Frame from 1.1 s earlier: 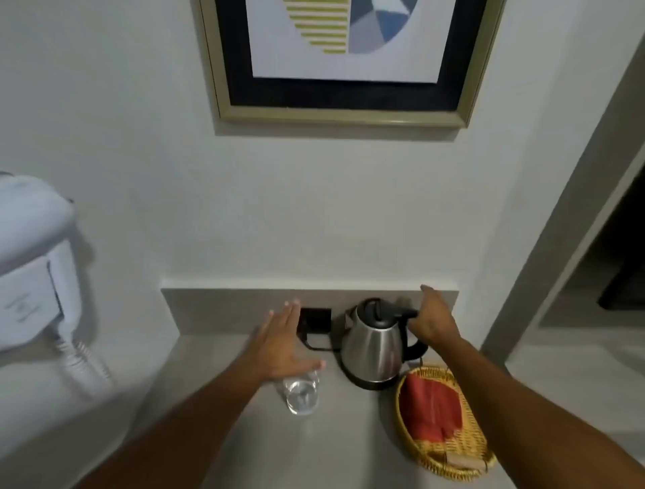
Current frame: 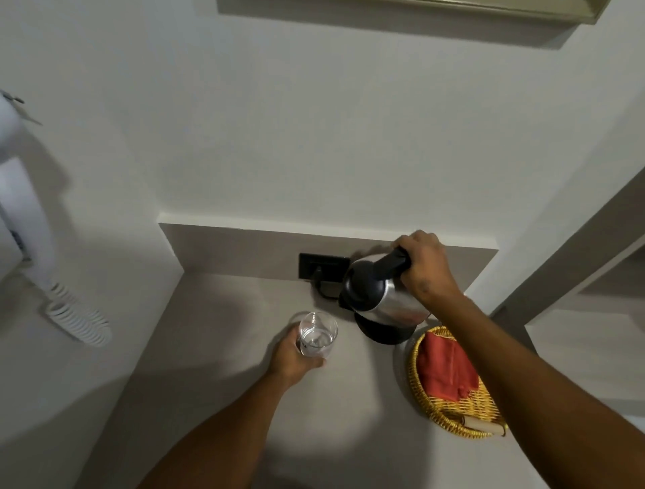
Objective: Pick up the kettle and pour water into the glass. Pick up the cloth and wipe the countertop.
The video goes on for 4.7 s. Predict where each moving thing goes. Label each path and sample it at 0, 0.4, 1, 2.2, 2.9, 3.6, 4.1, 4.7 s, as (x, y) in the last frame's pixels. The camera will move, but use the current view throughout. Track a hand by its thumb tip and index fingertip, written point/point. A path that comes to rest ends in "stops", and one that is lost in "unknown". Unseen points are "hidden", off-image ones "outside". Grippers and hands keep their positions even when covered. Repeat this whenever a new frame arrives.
stainless steel electric kettle: (386, 293) (366, 287) (369, 276) (374, 272) (375, 286) (398, 296) stops
red cloth: (445, 367) (445, 367) (445, 367) (445, 367) (445, 367) (445, 367) (445, 367) (440, 349)
left hand: (323, 368)/(310, 334) (323, 371)/(310, 335) (326, 366)/(311, 334) (327, 369)/(313, 334) (327, 372)/(312, 333) (328, 371)/(311, 331) (328, 369)/(311, 327) (323, 363)/(294, 323)
right hand: (402, 267)/(394, 253) (346, 274)/(340, 266) (332, 266)/(327, 262) (336, 253)/(332, 252) (364, 257)/(356, 254) (452, 286)/(441, 269) (430, 325)/(458, 312) (425, 355)/(443, 340)

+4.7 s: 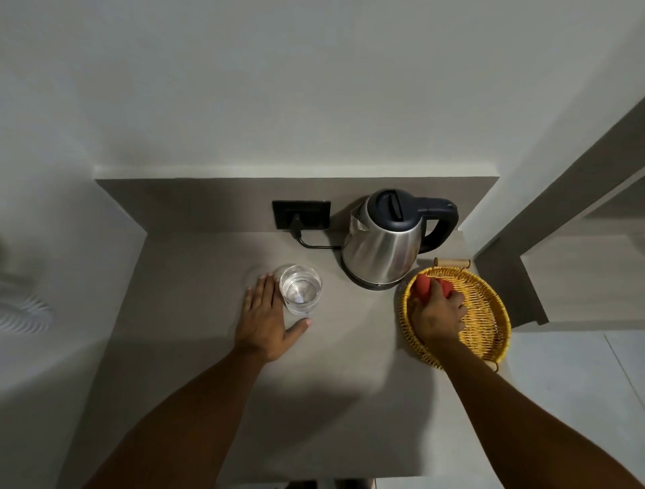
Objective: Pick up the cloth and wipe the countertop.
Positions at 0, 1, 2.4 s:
clear drinking glass: (299, 288) (249, 269) (298, 294)
red cloth: (432, 290) (300, 279) (341, 308)
left hand: (308, 317)/(275, 278) (272, 288)/(251, 255) (317, 316)/(297, 277)
right hand: (416, 298)/(435, 280) (296, 297)/(297, 276) (331, 327)/(339, 299)

